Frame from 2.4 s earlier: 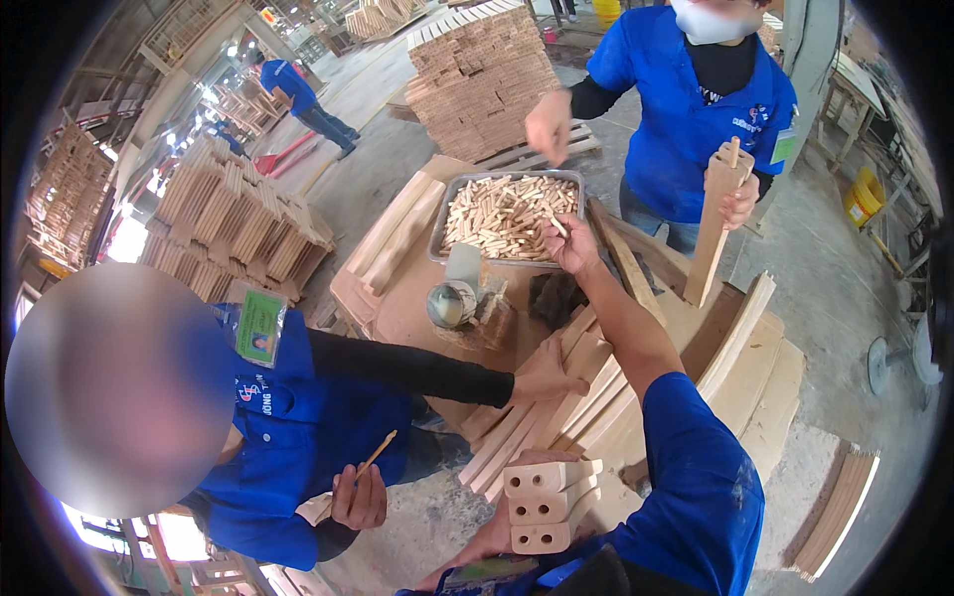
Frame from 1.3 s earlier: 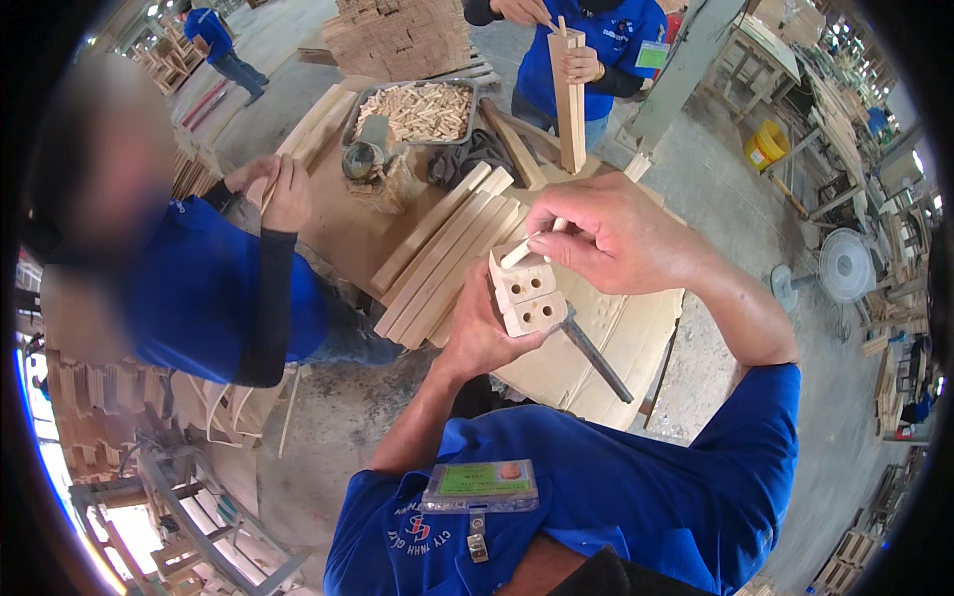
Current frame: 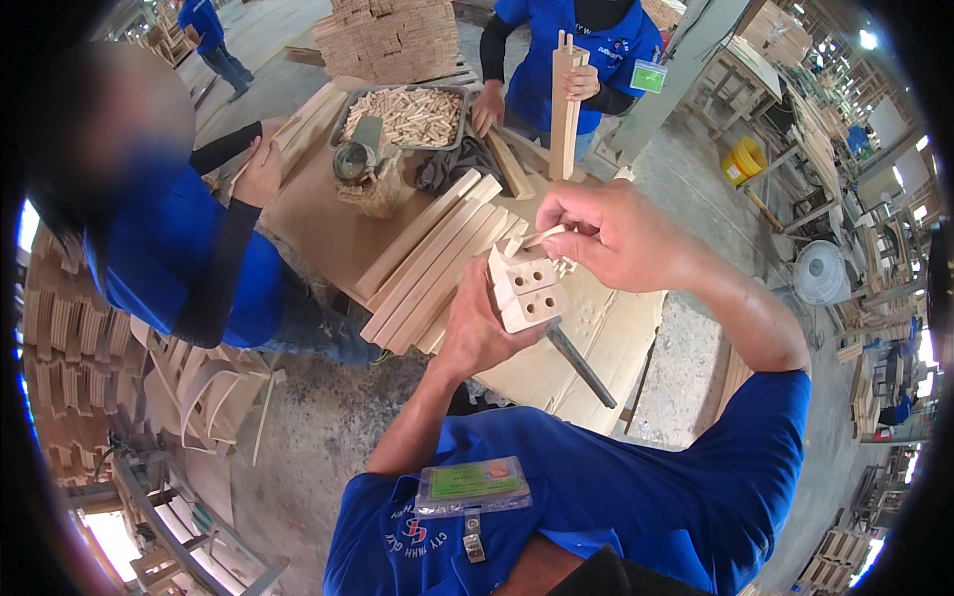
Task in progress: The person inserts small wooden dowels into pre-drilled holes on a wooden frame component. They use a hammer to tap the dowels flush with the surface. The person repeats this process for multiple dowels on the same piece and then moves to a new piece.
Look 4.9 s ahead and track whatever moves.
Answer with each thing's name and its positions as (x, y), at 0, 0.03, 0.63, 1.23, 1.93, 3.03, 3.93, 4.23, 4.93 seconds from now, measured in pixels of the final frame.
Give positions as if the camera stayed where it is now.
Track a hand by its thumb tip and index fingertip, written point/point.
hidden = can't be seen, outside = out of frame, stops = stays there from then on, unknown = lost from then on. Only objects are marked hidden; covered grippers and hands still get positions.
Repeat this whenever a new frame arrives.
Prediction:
bundle of curved wooden slats: (525, 289) (524, 289) (528, 286) (512, 277) (510, 279) (518, 288) (441, 309) (437, 322) (436, 320)
small wooden dowel: (511, 247) (511, 247) (513, 245) (496, 239) (491, 242) (502, 249) (406, 285) (396, 308) (386, 298)
small wooden dowel: (544, 235) (542, 237) (533, 233) (517, 231) (512, 233) (522, 241) (430, 276) hidden hidden
small wooden dowel: hidden hidden hidden (598, 226) (612, 239) (534, 272) (443, 304) (419, 333) hidden
left hand: (547, 323)/(505, 254) (548, 324)/(506, 254) (549, 321)/(508, 252) (540, 321)/(495, 244) (535, 321)/(490, 246) (543, 321)/(501, 254) (478, 338)/(456, 291) (462, 321)/(439, 280) (465, 321)/(441, 280)
right hand: (556, 244)/(553, 234) (557, 244)/(554, 234) (541, 244)/(548, 231) (598, 241)/(581, 215) (604, 248)/(598, 226) (561, 277)/(548, 264) (433, 146)/(437, 145) (425, 150)/(426, 147) (420, 133)/(425, 131)

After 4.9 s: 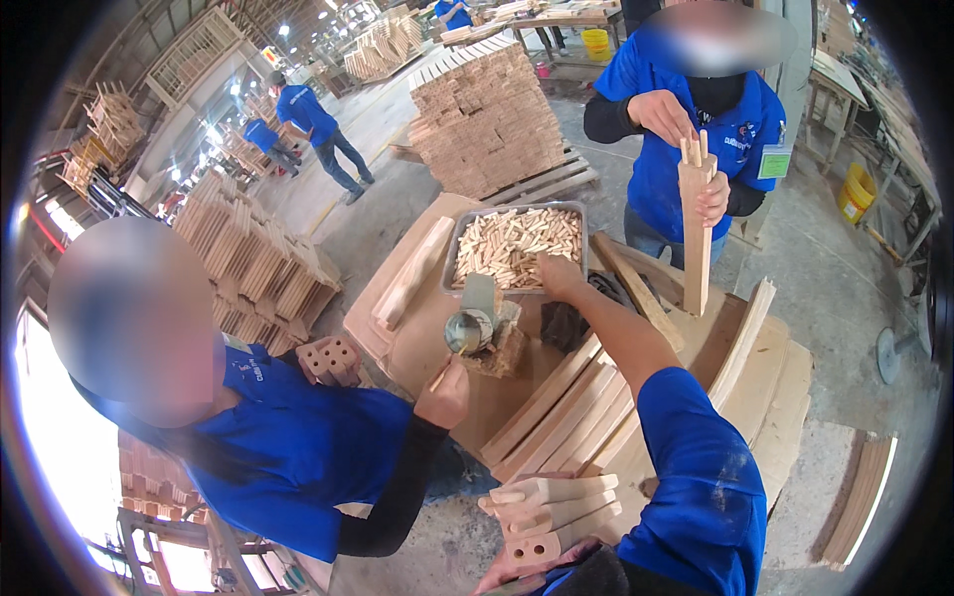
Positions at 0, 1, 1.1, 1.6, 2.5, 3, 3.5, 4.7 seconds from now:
bundle of curved wooden slats: (558, 519) (629, 497) (628, 496) (622, 507) (577, 501) (581, 457) (610, 485) (579, 493)
small wooden dowel: (507, 496) (607, 456) (607, 454) (581, 465) (543, 479) (541, 426) (579, 455) (546, 477)
small wooden dowel: hidden (632, 443) (627, 445) (602, 455) (565, 467) (560, 409) (602, 441) (569, 464)
small wooden dowel: hidden hidden hidden hidden (581, 495) (582, 437) (624, 468) (589, 492)
small wooden dowel: hidden (621, 548) (618, 545) (588, 526) (556, 504) (559, 449) (601, 478) (564, 504)
small wooden dowel: hidden hidden hidden hidden hidden (563, 344) (625, 552) (604, 519)
left hand: (587, 520)/(566, 475) (664, 525)/(613, 466) (662, 524)/(612, 466) (659, 523)/(612, 469) (618, 525)/(591, 474) (620, 494)/(560, 442) (650, 518)/(589, 463) (575, 483)/(584, 471)
right hand: (536, 272)/(542, 268) (671, 542)/(644, 542) (665, 540)/(648, 539) (630, 539)/(623, 528) (548, 279)/(547, 276) (576, 342)/(567, 330) (654, 546)/(641, 541) (532, 279)/(539, 279)

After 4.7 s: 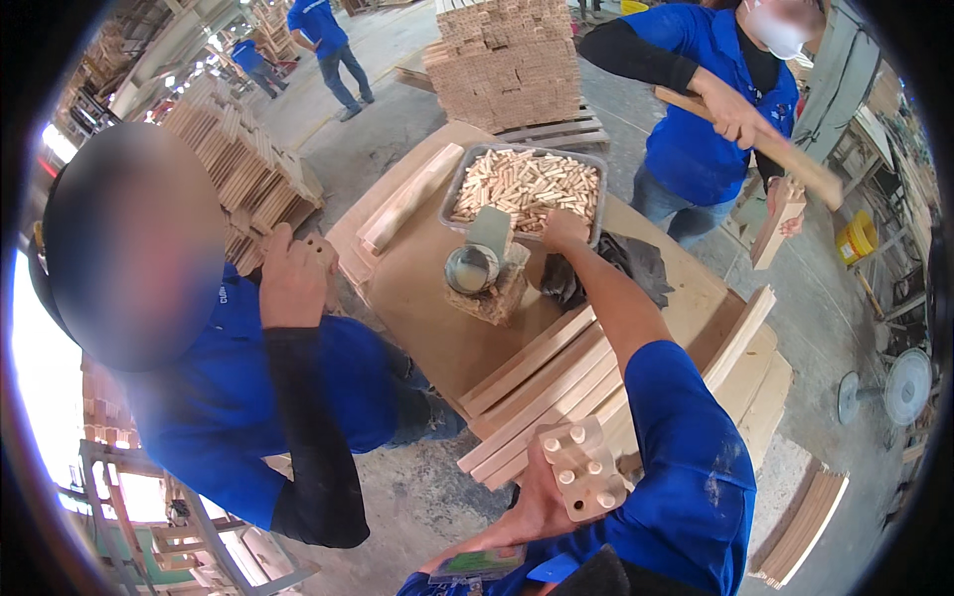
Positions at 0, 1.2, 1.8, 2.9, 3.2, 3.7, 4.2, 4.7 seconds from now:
bundle of curved wooden slats: (584, 468) (627, 461) (622, 461) (632, 469) (620, 467) (636, 467) (644, 469) (646, 465)
rubber mallet: (629, 466) (629, 466) (629, 466) (848, 529) hidden hidden (758, 501) (720, 503)
small wooden dowel: (552, 446) (615, 413) (611, 410) hidden hidden hidden hidden hidden
small wooden dowel: (578, 435) (637, 406) (634, 405) hidden hidden hidden hidden hidden
small wooden dowel: (566, 478) (630, 437) (629, 433) hidden hidden hidden hidden hidden
small wooden dowel: (607, 499) hidden (662, 454) hidden hidden hidden hidden hidden
small wooden dowel: hidden (641, 543) (642, 458) hidden hidden hidden hidden hidden
left hand: (586, 458)/(589, 444) (654, 493)/(607, 425) (648, 487)/(606, 425) (656, 500)/(617, 440) (650, 498)/(609, 438) (657, 497)/(620, 440) (659, 502)/(627, 444) (658, 499)/(629, 440)
right hand: (542, 224)/(547, 226) (672, 545)/(667, 537) (682, 531)/(692, 524) (776, 585)/(801, 536) unknown

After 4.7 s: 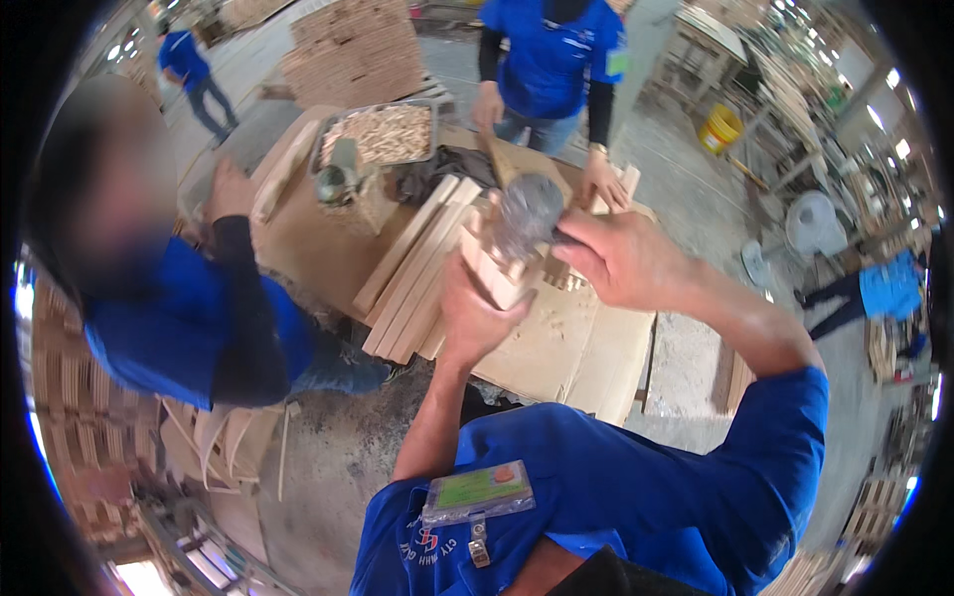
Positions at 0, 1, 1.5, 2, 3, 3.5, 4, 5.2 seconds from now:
bundle of curved wooden slats: (496, 262) (499, 276) (453, 292) (516, 254) (525, 258) (518, 259) (517, 258) (447, 204)
rubber mallet: (540, 218) (500, 206) (480, 197) (588, 214) (561, 199) (545, 161) (588, 59) (574, 344)
left hand: (527, 293)/(471, 245) (525, 302)/(468, 256) (488, 308)/(422, 251) (550, 284)/(493, 222) (556, 283)/(503, 230) (549, 287)/(499, 231) (553, 287)/(503, 235) (389, 152)/(455, 136)
right hand: (578, 238)/(571, 216) (541, 209)/(538, 193) (508, 231)/(516, 219) (603, 245)/(598, 226) (597, 228)/(590, 199) (577, 183)/(573, 179) (587, 144)/(579, 142) (575, 358)/(581, 347)

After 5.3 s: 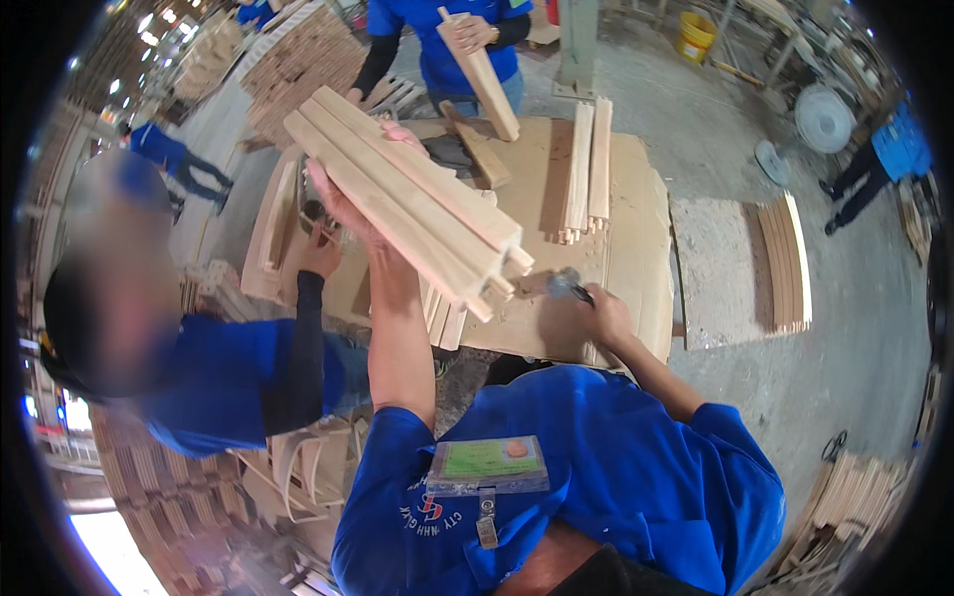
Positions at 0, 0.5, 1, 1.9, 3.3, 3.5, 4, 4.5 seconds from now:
bundle of curved wooden slats: (405, 194) (436, 171) (521, 125) (728, 263) (766, 267) stops
rubber mallet: (574, 289) (563, 298) (563, 298) (563, 298) (563, 298) (563, 298) (563, 298) (525, 273)
left hand: (308, 168)/(374, 119) (361, 123)/(430, 102) (519, 149)/(566, 145) (725, 237)/(727, 249) (766, 238)/(753, 245) (765, 250)/(750, 254) (650, 248)/(644, 242) (444, 271)/(425, 250)
right hand: (579, 304)/(584, 288) (565, 260)/(561, 262) (515, 258)/(572, 185) (747, 305)/(725, 283) (781, 320)/(782, 346) (779, 322)/(780, 348) (697, 318)/(696, 314) (537, 276)/(542, 259)

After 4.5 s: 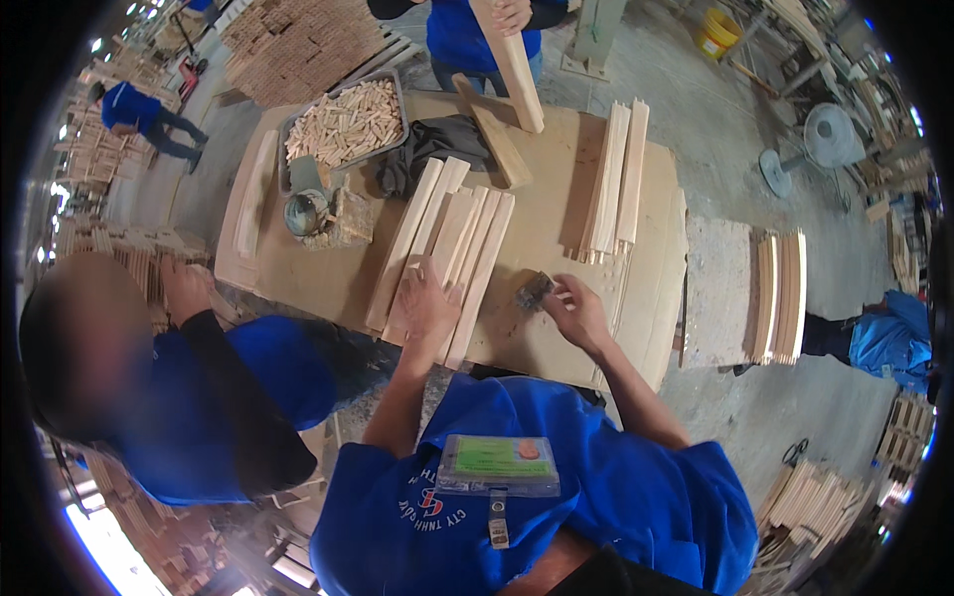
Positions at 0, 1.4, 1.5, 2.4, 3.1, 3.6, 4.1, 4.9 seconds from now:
rubber mallet: (540, 294) (571, 329) stops
bundle of curved wooden slats: (465, 271) (484, 265) (489, 245) (392, 305) (436, 285) (397, 248) (448, 272) (454, 264)
left hand: (448, 278)/(428, 253) (361, 332)/(354, 318) (354, 326)/(344, 307) (474, 335)/(407, 284) (471, 332)/(415, 281) (367, 258)/(399, 187) (379, 233)/(411, 174) (395, 216)/(394, 203)
right hand: (551, 296)/(557, 275) (498, 273)/(467, 250) (511, 258)/(490, 218) (496, 284)/(468, 249) (386, 140)/(383, 131) (442, 272)/(428, 249) (465, 278)/(469, 244) (490, 269)/(478, 219)

